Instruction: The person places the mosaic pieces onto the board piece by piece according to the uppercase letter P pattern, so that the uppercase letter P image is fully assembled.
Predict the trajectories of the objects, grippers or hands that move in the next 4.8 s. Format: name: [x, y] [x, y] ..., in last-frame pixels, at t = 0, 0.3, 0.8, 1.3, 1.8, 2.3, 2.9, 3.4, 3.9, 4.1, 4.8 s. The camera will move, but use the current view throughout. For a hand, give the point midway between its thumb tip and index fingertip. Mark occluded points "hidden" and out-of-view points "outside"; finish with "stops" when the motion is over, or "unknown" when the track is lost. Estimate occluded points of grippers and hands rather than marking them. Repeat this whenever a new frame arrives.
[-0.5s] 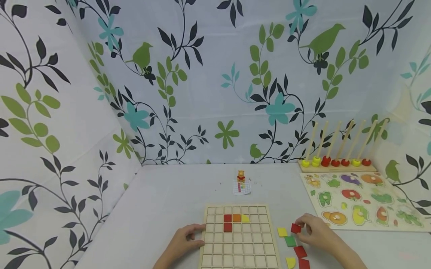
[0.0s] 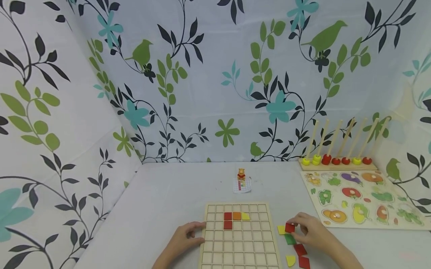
red square tile: [290, 227] [277, 223] [247, 218] [233, 229] [230, 235] stops
right hand: [284, 228] [273, 224] [243, 218] [229, 229] [226, 236] [225, 235] [224, 235] [224, 235] [227, 230] [232, 220] [271, 210]

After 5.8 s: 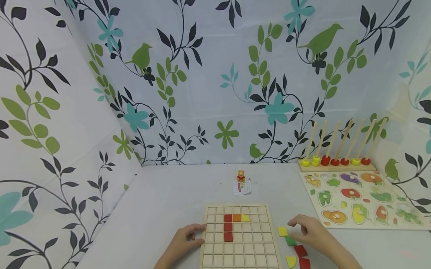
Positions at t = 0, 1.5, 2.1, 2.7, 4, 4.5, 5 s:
red square tile: [300, 251] [301, 250] [295, 238] [266, 223] [229, 238] [229, 246] [229, 247]
right hand: [284, 230] [297, 251] [288, 237] [259, 224] [224, 239] [223, 246] [223, 249]

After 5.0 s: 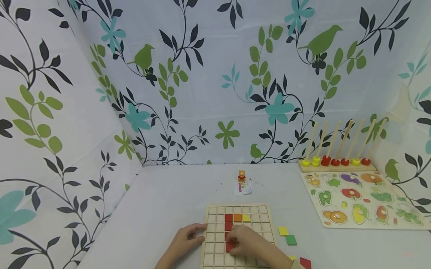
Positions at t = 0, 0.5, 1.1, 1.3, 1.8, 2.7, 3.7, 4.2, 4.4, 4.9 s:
red square tile: [306, 263] [306, 263] [306, 263] [306, 263] [306, 263] [306, 263] [305, 263] [303, 259] [300, 252] [284, 238]
right hand: [224, 248] [224, 248] [224, 245] [227, 239] [252, 225] [285, 243] [294, 263] [293, 259] [290, 253] [277, 238]

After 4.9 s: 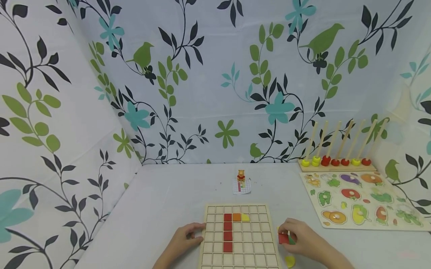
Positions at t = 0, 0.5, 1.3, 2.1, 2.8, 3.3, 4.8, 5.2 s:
red square tile: [283, 238] [260, 241] [228, 254] [228, 259] stops
green square tile: [291, 241] [291, 241] [291, 241] [291, 241] [291, 241] [291, 241] [290, 239] [274, 224]
right hand: [276, 238] [252, 241] [222, 253] [221, 260] [229, 233] [262, 219] [285, 240] [269, 225]

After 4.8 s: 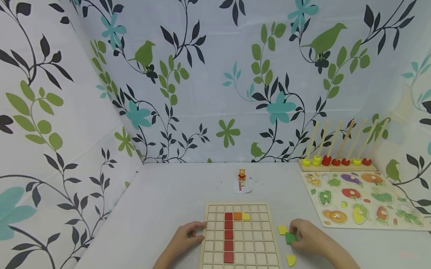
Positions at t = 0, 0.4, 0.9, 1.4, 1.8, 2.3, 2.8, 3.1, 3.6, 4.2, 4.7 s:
green square tile: [290, 238] [275, 223] [251, 219] [241, 230] [240, 234] stops
right hand: [285, 239] [270, 224] [247, 221] [237, 230] [236, 234] [234, 235] [234, 236] [234, 236] [249, 216] [278, 222] [281, 254]

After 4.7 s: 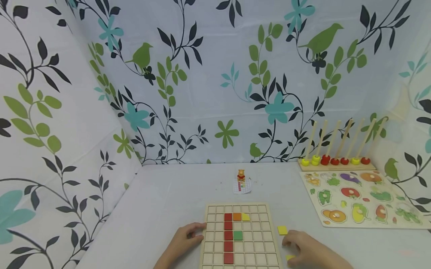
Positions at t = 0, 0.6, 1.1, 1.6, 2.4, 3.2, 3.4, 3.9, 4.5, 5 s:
yellow quarter-circle tile: [290, 259] [290, 257] [283, 245] [267, 231] [251, 231] [247, 235] stops
right hand: [280, 254] [283, 260] [276, 246] [259, 231] [244, 232] [241, 236] stops

